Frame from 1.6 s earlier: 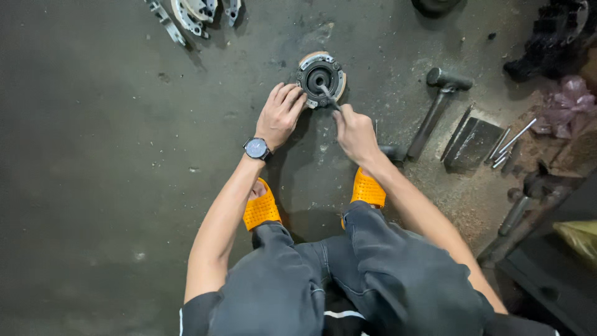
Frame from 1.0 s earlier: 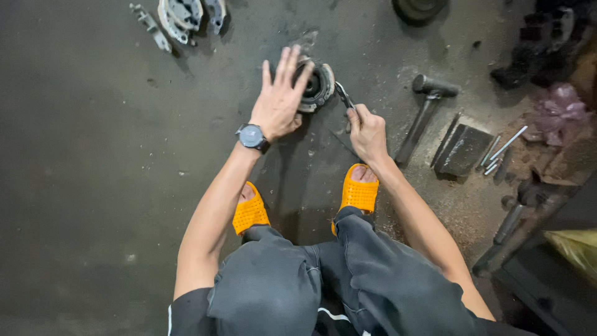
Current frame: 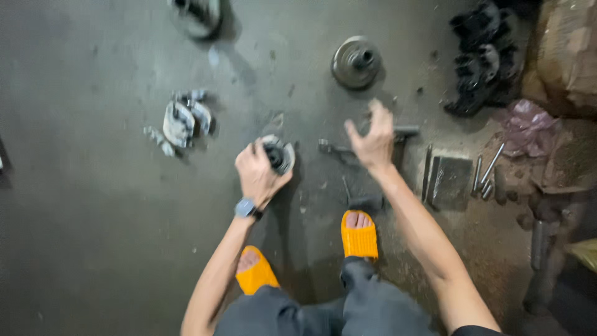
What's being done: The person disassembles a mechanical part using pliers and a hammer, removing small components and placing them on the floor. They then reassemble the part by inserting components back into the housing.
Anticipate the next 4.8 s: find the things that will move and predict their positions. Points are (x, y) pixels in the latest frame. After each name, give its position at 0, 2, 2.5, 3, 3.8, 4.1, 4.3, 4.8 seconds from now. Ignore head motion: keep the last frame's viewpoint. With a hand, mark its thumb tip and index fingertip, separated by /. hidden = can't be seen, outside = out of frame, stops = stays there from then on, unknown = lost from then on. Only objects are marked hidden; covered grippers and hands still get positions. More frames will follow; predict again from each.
clutch assembly with tan-lined shoes: (274, 156) (356, 62) stops
dark round clutch hub plate: hidden (259, 146) (260, 172) (263, 183) (270, 168) stops
black-handled screwdriver: (359, 199) (359, 199) (359, 199) (361, 192) (294, 182) (299, 178) (297, 179) (339, 193)
steel clutch drum with shaft: (196, 15) (221, 44) hidden hidden hidden hidden hidden hidden
left hand: (288, 168)/(258, 139) (218, 41)/(199, 46) (217, 167)/(207, 147) (283, 197)/(253, 163) (283, 185)/(260, 154) (285, 182)/(260, 153) (284, 183)/(261, 154) (284, 186)/(284, 185)
right hand: (350, 122)/(371, 103) (260, 152)/(259, 152) (355, 180)/(355, 170) (359, 206)/(355, 189) (300, 192)/(293, 186) (312, 185)/(294, 179) (292, 185)/(291, 182) (330, 197)/(328, 191)

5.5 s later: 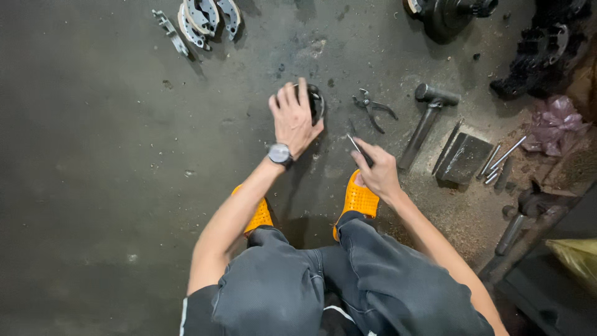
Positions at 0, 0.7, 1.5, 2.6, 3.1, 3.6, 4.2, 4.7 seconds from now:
dark round clutch hub plate: (306, 105) (309, 100) (308, 95) (311, 101) (314, 104) (314, 98) (310, 90) (316, 96)
black-handled screwdriver: (362, 153) (335, 129) (336, 119) (368, 158) (359, 145) (335, 125) (332, 122) (337, 127)
left hand: (317, 124)/(306, 80) (319, 122)/(310, 104) (323, 113)/(307, 94) (285, 73)/(284, 74) (319, 124)/(325, 84) (312, 124)/(308, 102) (325, 112)/(321, 108) (327, 118)/(326, 112)
right hand: (355, 153)/(353, 142) (336, 133)/(330, 122) (330, 121)/(325, 118) (361, 156)/(358, 153) (355, 148)/(355, 133) (337, 131)/(332, 123) (339, 133)/(328, 116) (342, 122)/(342, 123)

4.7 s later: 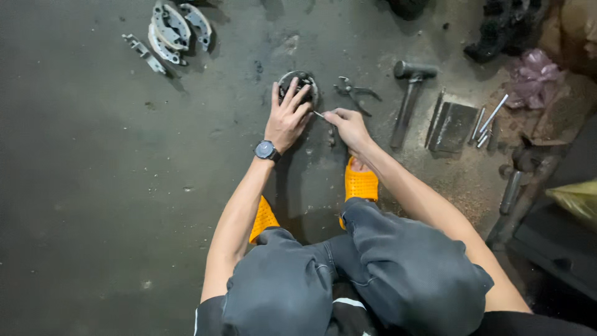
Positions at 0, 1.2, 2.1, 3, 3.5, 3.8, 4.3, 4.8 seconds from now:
dark round clutch hub plate: (298, 91) (294, 87) (302, 88) (299, 93) (302, 91) (303, 104) (303, 103) (301, 99)
black-handled screwdriver: (325, 118) (368, 97) stops
metal hammer: (410, 90) (411, 88) (415, 88) (315, 103) (329, 109) (411, 69) (414, 75) (414, 75)
ring of worn clutch shoes: hidden hidden hidden (296, 89) (298, 85) (222, 105) (210, 111) (210, 111)
left hand: (313, 110)/(310, 104) (312, 105)/(310, 106) (291, 83)/(292, 83) (315, 113)/(282, 71) (313, 109)/(281, 62) (253, 116)/(199, 88) (306, 117)/(303, 99) (308, 109)/(305, 97)
right hand: (329, 111)/(328, 113) (399, 101)/(416, 95) (407, 102)/(420, 97) (319, 119)/(315, 95) (329, 122)/(330, 102) (405, 84)/(416, 67) (318, 130)/(313, 118) (317, 119)/(315, 109)

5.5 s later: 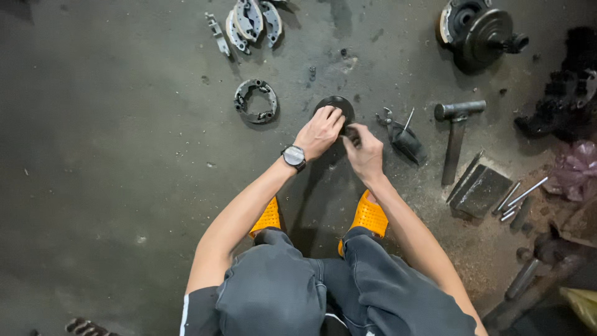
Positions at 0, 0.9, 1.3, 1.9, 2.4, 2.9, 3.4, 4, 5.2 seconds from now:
gray curved clutch shoe: hidden outside outside outside outside outside (337, 187) (342, 144) hidden
gray curved clutch shoe: (272, 22) (272, 22) (272, 22) (272, 22) (272, 22) (272, 22) (272, 22) (272, 22) (325, 145)
gray curved clutch shoe: (217, 34) (217, 34) (204, 39) (185, 47) (177, 53) (181, 58) stops
gray curved clutch shoe: (235, 34) (235, 34) (235, 16) (216, 54) stops
left hand: (339, 124)/(342, 114) (261, 53)/(255, 46) (223, 17)/(218, 4) (192, 52)/(192, 31) (189, 57)/(189, 45) (243, 85)/(244, 76) (330, 184)/(330, 176) (335, 124)/(335, 113) (323, 146)/(318, 149)
right hand: (347, 137)/(346, 128) (349, 103)/(357, 103) (272, 26)/(278, 9) (222, 31)/(223, 6) (201, 17)/(202, 5) outside (338, 188)/(343, 183) (337, 149)/(343, 132) (336, 163)/(339, 152)

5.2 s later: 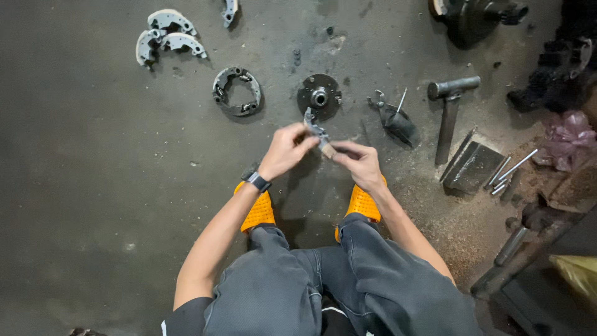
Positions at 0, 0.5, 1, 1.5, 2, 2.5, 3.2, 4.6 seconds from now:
dark round clutch hub plate: (319, 96) (322, 93) (314, 98) (308, 103) (308, 103) (315, 104) (302, 115) (303, 112)
gray curved clutch shoe: hidden (280, 109) (280, 109) (280, 109) (280, 109) (281, 112) (282, 95) (284, 94)
gray curved clutch shoe: (318, 133) (345, 109) (319, 129) (321, 138) stops
gray curved clutch shoe: (229, 10) (229, 10) (229, 10) (229, 10) (327, 132) (359, 144) (320, 132) (320, 112)
left hand: (316, 136)/(312, 139) (326, 103)/(322, 91) (320, 107)/(323, 101) (286, 63)/(276, 51) (315, 130)/(311, 134) (322, 110)/(316, 106) (307, 125)/(298, 114) (305, 125)/(299, 114)
right hand: (331, 152)/(333, 140) (339, 117)/(347, 98) (324, 143)/(325, 121) (330, 140)/(337, 109) (350, 141)/(341, 123) (359, 150)/(363, 139) (319, 140)/(321, 125) (368, 98)/(376, 81)

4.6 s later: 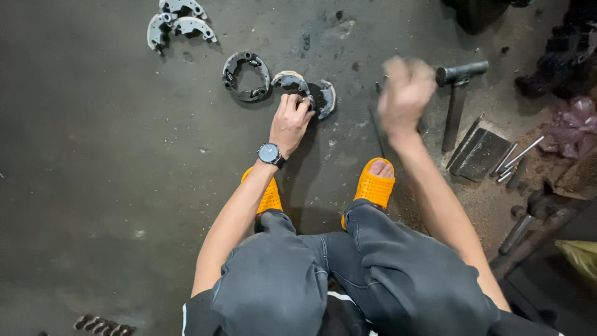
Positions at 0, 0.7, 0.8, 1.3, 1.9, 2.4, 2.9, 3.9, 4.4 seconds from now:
dark round clutch hub plate: (311, 99) (323, 99) (321, 100) (323, 92) (325, 95) stops
gray curved clutch shoe: (292, 80) (322, 83) (321, 84) (312, 80) (316, 82) (319, 83) (313, 87) (318, 83) (320, 83)
gray curved clutch shoe: (332, 118) (332, 118) (332, 118) (332, 118) (332, 118) (345, 107) (340, 110) (339, 100) (339, 108)
gray curved clutch shoe: (327, 99) (340, 126) (339, 119) (353, 93) (330, 79) (350, 102) (340, 92) (354, 97) (346, 94)
left hand: (313, 112)/(307, 101) (322, 112)/(312, 73) (323, 114)/(315, 73) (323, 106)/(313, 75) (326, 107)/(304, 91) (315, 122)/(325, 75) (327, 123)/(316, 80) (333, 121)/(314, 80) (332, 123)/(315, 82)
right hand: (375, 84)/(384, 66) (348, 130)/(357, 112) (344, 135)/(352, 109) (362, 98)/(367, 87) (366, 81)/(368, 65) (367, 128)/(375, 103) (362, 90)/(361, 77) (343, 14)/(342, 3) (340, 92)/(342, 86)

